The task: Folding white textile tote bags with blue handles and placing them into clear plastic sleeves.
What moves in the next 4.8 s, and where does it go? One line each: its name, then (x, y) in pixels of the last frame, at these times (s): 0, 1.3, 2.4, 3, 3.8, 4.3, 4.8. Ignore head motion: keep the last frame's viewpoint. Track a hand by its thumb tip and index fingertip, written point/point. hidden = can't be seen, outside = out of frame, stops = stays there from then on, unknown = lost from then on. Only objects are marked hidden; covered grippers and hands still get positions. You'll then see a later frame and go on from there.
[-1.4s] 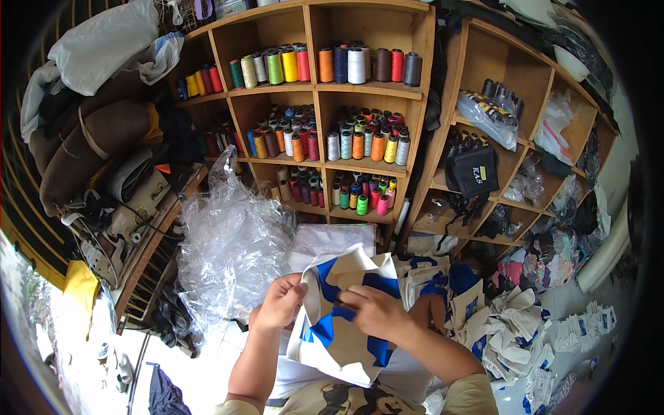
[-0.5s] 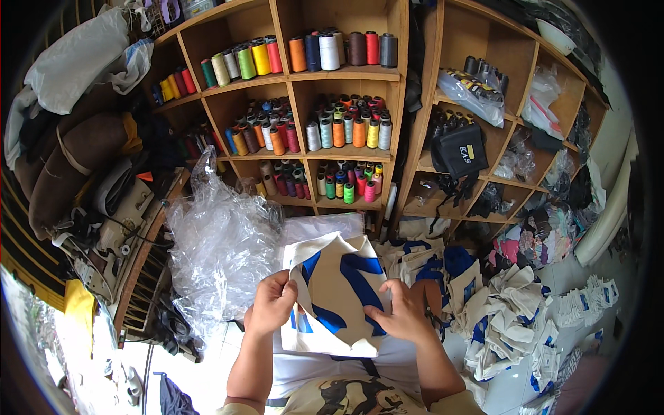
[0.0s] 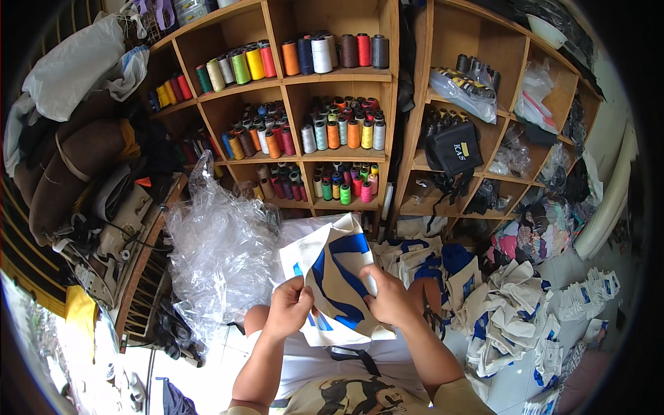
white tote bag with blue handles and print: (332, 285) (328, 290) (341, 265) (352, 298) (355, 312) (373, 369) (342, 354)
left hand: (310, 288)/(315, 295) (328, 292)/(337, 295) (291, 281)/(270, 258) (315, 297)/(324, 285) (309, 324)/(320, 314) (315, 385)/(331, 382) (297, 370)/(293, 349)
right hand: (365, 295)/(365, 276) (346, 292)/(348, 282) (390, 286)/(387, 270) (388, 289)/(387, 269) (393, 302)/(399, 286) (359, 356)/(364, 337) (362, 338)/(351, 320)

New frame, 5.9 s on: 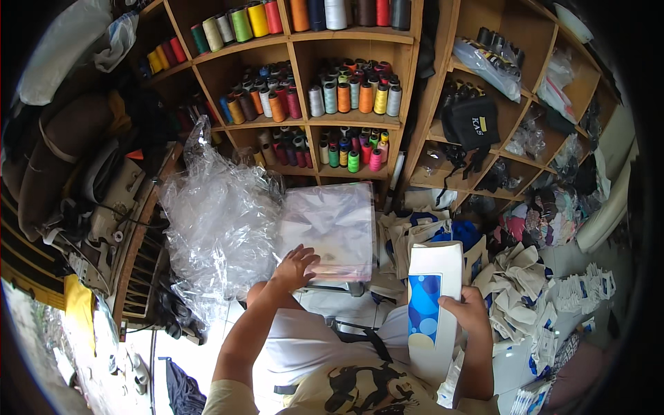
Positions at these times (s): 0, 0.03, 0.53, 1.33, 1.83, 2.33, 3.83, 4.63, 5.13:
white tote bag with blue handles and print: (434, 309) (433, 310) (434, 312) (432, 313) (387, 292) (366, 273) (363, 278) stops
clear plastic sleeve: (327, 231) (327, 231) (327, 231) (333, 226) (338, 225) (329, 229) (313, 229) (304, 228) (313, 229)
left hand: (312, 270)/(316, 259) (313, 270)/(317, 257) (315, 263)/(315, 248) (332, 256)/(330, 254) (334, 243)/(332, 241) (330, 238)/(329, 241) (334, 248)/(336, 247) (323, 220)/(321, 219) (328, 237)/(318, 228)
right hand: (442, 300)/(441, 295) (441, 301)/(440, 297) (441, 306)/(441, 300) (440, 307)/(440, 302) (386, 298)/(391, 285) (360, 281)/(360, 275) (349, 281)/(350, 277) stops

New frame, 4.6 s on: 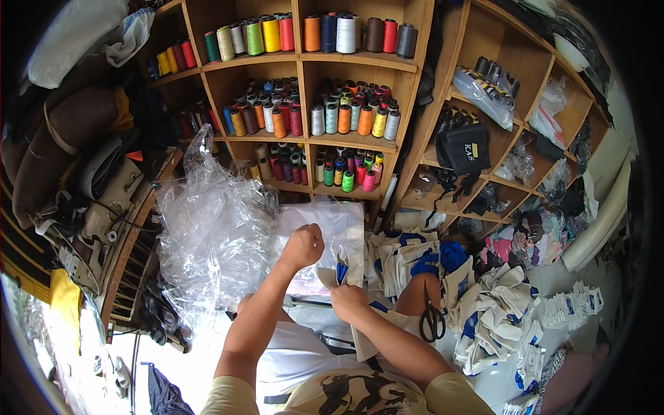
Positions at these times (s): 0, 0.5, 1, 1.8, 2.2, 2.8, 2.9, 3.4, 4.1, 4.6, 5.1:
white tote bag with blue handles and print: (355, 298) (354, 296) (351, 296) (350, 294) (347, 293) (346, 302) (352, 301) (356, 292) (323, 309) (332, 310) (326, 315)
clear plastic sleeve: (322, 242) (322, 236) (322, 243) (320, 242) (319, 241) (315, 235) (321, 233) (345, 232) (315, 264) (322, 256) (320, 261)
left hand: (318, 237)/(316, 236) (321, 254)/(312, 244) (294, 255)/(291, 254) (318, 263)/(317, 260) (320, 277)/(324, 268) (308, 283)/(290, 264) (312, 275)/(298, 255) (330, 297)/(328, 296) (297, 276)/(330, 270) (278, 283)/(308, 279) (291, 319)/(300, 311)
right hand: (339, 299)/(340, 301) (341, 296)/(342, 297) (341, 297)/(340, 296) (342, 295)/(338, 289) (343, 290)/(342, 264) (350, 286)/(355, 248) (353, 287)/(359, 249) (366, 280)/(376, 245) (346, 291)/(370, 255) (364, 276)/(369, 288) (374, 300)/(379, 313)

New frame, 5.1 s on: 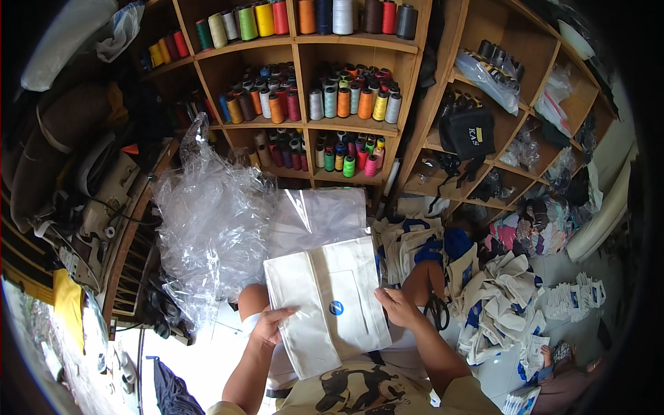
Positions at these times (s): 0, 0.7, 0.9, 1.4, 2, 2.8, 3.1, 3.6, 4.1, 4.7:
white tote bag with blue handles and print: (327, 305) (334, 302) (337, 315) (341, 306) (337, 304) (339, 312) (343, 314) (335, 295) (311, 207) (306, 174)
clear plastic sleeve: (320, 249) (323, 269) (329, 286) (340, 286) (338, 285) (337, 296) (341, 301) (336, 286) (313, 224) (307, 181)
left hand: (291, 311)/(301, 302) (300, 310)/(312, 307) (303, 328)/(314, 327) (300, 328)/(310, 322) (298, 313)/(305, 309) (302, 327)/(312, 323) (301, 338)/(310, 335) (284, 312)/(292, 308) (262, 183)/(263, 195) (245, 136)/(247, 145)
right hand: (376, 289)/(382, 303) (378, 279)/(371, 295) (380, 297)/(372, 302) (393, 305)/(377, 307) (384, 318)/(377, 314) (385, 323)/(384, 306) (388, 343)/(391, 318) (388, 321)/(392, 290) (356, 188)/(361, 166) (364, 137)/(363, 130)

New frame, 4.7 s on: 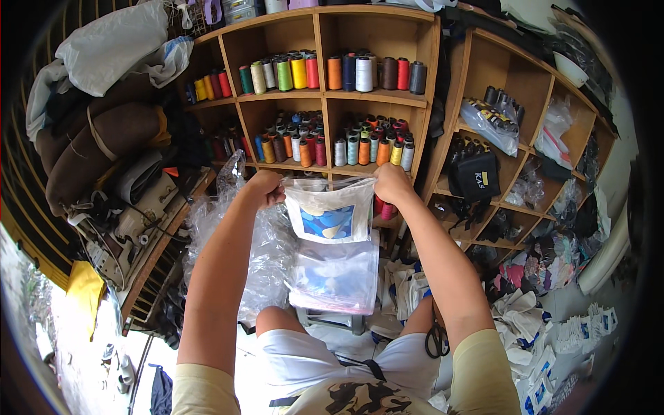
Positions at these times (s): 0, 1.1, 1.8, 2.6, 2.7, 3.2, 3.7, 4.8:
white tote bag with blue handles and print: (329, 213) (328, 262) stops
clear plastic sleeve: (330, 218) (337, 272) stops
left hand: (280, 176)/(281, 183) (305, 312)/(290, 305) (293, 313)/(291, 312) (304, 308)/(299, 305) (304, 308)/(299, 305) (305, 309)/(295, 305) (305, 306)/(300, 303) (304, 305)/(301, 302)
right hand: (379, 183)/(379, 177) (337, 329)/(334, 310) (321, 306)/(330, 295) (316, 297)/(320, 298) (318, 300)/(322, 300) (328, 318)/(328, 304) (324, 314)/(324, 304) (326, 329)/(327, 327)

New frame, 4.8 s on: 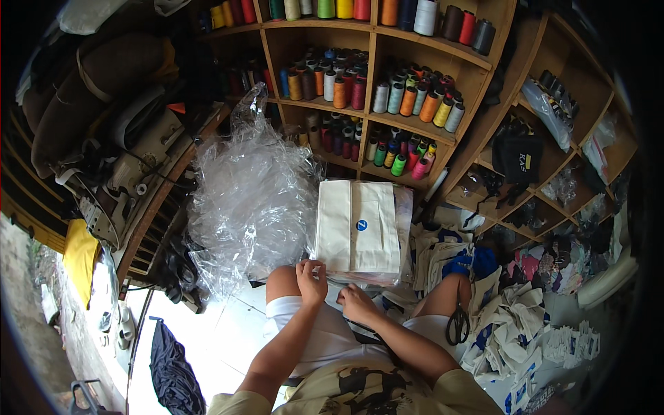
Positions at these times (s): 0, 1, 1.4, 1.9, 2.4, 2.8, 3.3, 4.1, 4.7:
left hand: (322, 268)/(319, 264) (329, 274)/(331, 278) (332, 269)/(342, 273) (317, 266)/(322, 272) (318, 265)/(326, 270) (315, 268)/(313, 269) (311, 274)/(313, 272) stops
right hand: (342, 297)/(344, 293) (342, 266)/(340, 261) (337, 264)/(328, 253) (330, 262)/(328, 251) (338, 265)/(332, 247) (325, 265)/(318, 252) (331, 279)/(332, 276) (317, 282)/(312, 278) (321, 290)/(315, 283)

